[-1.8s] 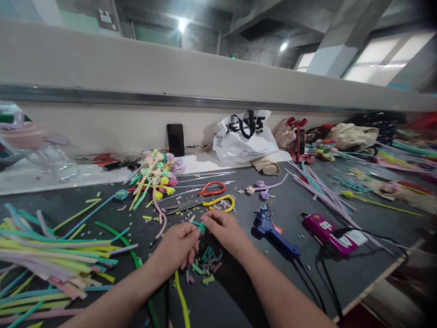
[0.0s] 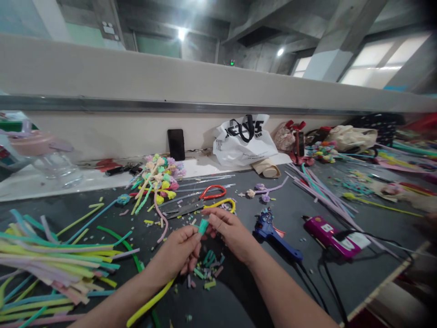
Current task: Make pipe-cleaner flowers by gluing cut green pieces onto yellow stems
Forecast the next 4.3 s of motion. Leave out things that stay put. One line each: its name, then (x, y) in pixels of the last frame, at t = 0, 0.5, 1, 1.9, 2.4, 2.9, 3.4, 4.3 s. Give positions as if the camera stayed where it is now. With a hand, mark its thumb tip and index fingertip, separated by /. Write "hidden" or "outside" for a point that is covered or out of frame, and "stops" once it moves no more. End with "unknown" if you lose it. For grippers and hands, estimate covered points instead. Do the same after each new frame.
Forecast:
yellow pipe-cleaner stem with green petals: (171, 282) (171, 286) (177, 272) (174, 256) (177, 257) (178, 254) stops
blue hot glue gun: (274, 237) (274, 237) (274, 237) (269, 228) (273, 218) (239, 223) (231, 231) (228, 234)
left hand: (205, 232)/(200, 249) (206, 234)/(201, 252) (203, 232)/(203, 247) (192, 225)/(191, 231) (191, 223)/(189, 228) (192, 224)/(190, 224) (191, 219)/(188, 226) (191, 218)/(190, 227)
right hand: (209, 217)/(203, 216) (203, 225)/(206, 230) (205, 225)/(202, 225) (281, 241)/(274, 219) (268, 225)/(264, 209) (230, 226)/(218, 231) (212, 240)/(216, 249) (211, 242)/(220, 253)

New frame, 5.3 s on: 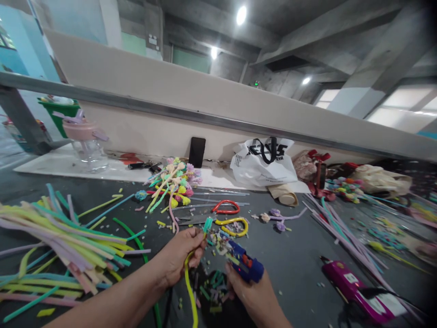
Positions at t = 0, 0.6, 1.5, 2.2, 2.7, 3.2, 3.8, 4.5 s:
yellow pipe-cleaner stem with green petals: (186, 266) (186, 267) (184, 276) (181, 288) (180, 286) (180, 292) (181, 296) (179, 297)
blue hot glue gun: (239, 258) (248, 256) (272, 254) stops
left hand: (208, 233)/(204, 242) (207, 233)/(204, 241) (210, 236)/(204, 239) (204, 243)/(199, 253) (202, 243)/(197, 252) (204, 246)/(198, 253) (206, 251)/(204, 253) (205, 256)/(205, 254)
right hand: (224, 263)/(232, 284) (230, 261)/(232, 275) (279, 248)/(276, 235) (212, 244)/(207, 245) (213, 234)/(212, 231) (217, 237)/(217, 239) (213, 239)/(213, 243) (212, 241)/(212, 244)

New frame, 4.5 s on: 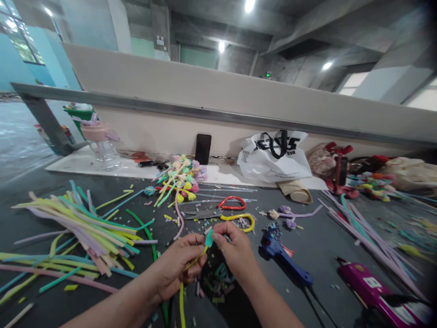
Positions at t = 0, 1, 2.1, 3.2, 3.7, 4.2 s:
yellow pipe-cleaner stem with green petals: (182, 284) (181, 286) (182, 291) (180, 293) (179, 291) (185, 296)
left hand: (207, 248)/(207, 247) (209, 246)/(206, 250) (212, 251)/(205, 258) (213, 250)/(205, 259) (210, 247)/(206, 258) (213, 250)/(210, 257)
right hand: (215, 235)/(215, 237) (216, 232)/(211, 230) (214, 234)/(213, 242) (210, 242)/(212, 239) stops

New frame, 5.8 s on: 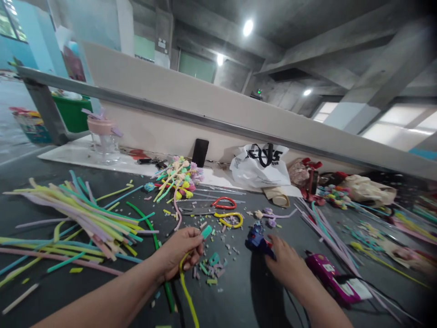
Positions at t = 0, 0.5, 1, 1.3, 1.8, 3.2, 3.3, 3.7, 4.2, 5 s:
blue hot glue gun: (260, 242) (259, 239) (255, 260) (239, 268) (234, 267) (233, 267) (238, 266) (267, 241) (264, 244) (264, 244)
right hand: (271, 252)/(266, 236) (271, 253)/(264, 236) (241, 265)/(235, 264) (226, 273)/(222, 284) (221, 275)/(222, 298) (222, 274)/(223, 298) (226, 275)/(225, 288) (260, 249)/(264, 242) (230, 252)/(223, 249) (210, 250)/(210, 252)

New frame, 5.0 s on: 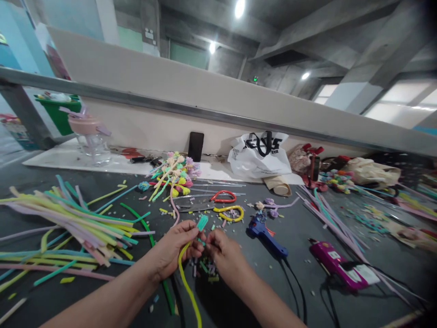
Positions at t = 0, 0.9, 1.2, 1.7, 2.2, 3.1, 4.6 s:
yellow pipe-cleaner stem with green petals: (180, 264) (181, 269) (181, 274) (179, 282) (177, 286) (175, 287) (178, 291)
short green pipe-cleaner piece: (202, 242) (211, 251) (214, 243) (214, 247) hidden hidden hidden
left hand: (201, 230)/(200, 233) (204, 235)/(204, 239) (207, 242)/(205, 247) (212, 250)/(208, 257) (213, 255)/(209, 260) (214, 251)/(207, 266) (210, 253)/(206, 262)
right hand: (210, 247)/(209, 250) (215, 254)/(215, 258) (221, 247)/(219, 251) (224, 247)/(223, 253) (226, 245)/(223, 252) (215, 249)/(213, 247) (215, 248)/(216, 247)

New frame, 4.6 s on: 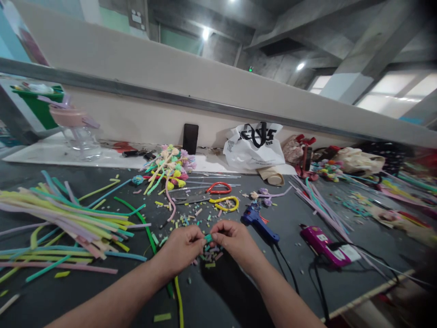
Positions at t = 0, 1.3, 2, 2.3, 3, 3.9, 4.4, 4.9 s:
yellow pipe-cleaner stem with green petals: (176, 278) (176, 268) (166, 246) (164, 242) (165, 246) (169, 247) (168, 249) (166, 249)
left hand: (207, 241)/(203, 250) (206, 229)/(205, 235) (185, 207)/(188, 211) (183, 205)/(187, 209) (187, 208)/(190, 213) (194, 215)/(194, 223) (197, 217)/(197, 230) (196, 216)/(198, 230)
right hand: (212, 236)/(212, 236) (213, 227)/(211, 232) (209, 212)/(204, 210) (203, 224)/(196, 224) (205, 219)/(199, 220) (206, 217)/(207, 222) (208, 215)/(209, 221) (213, 213)/(210, 213)

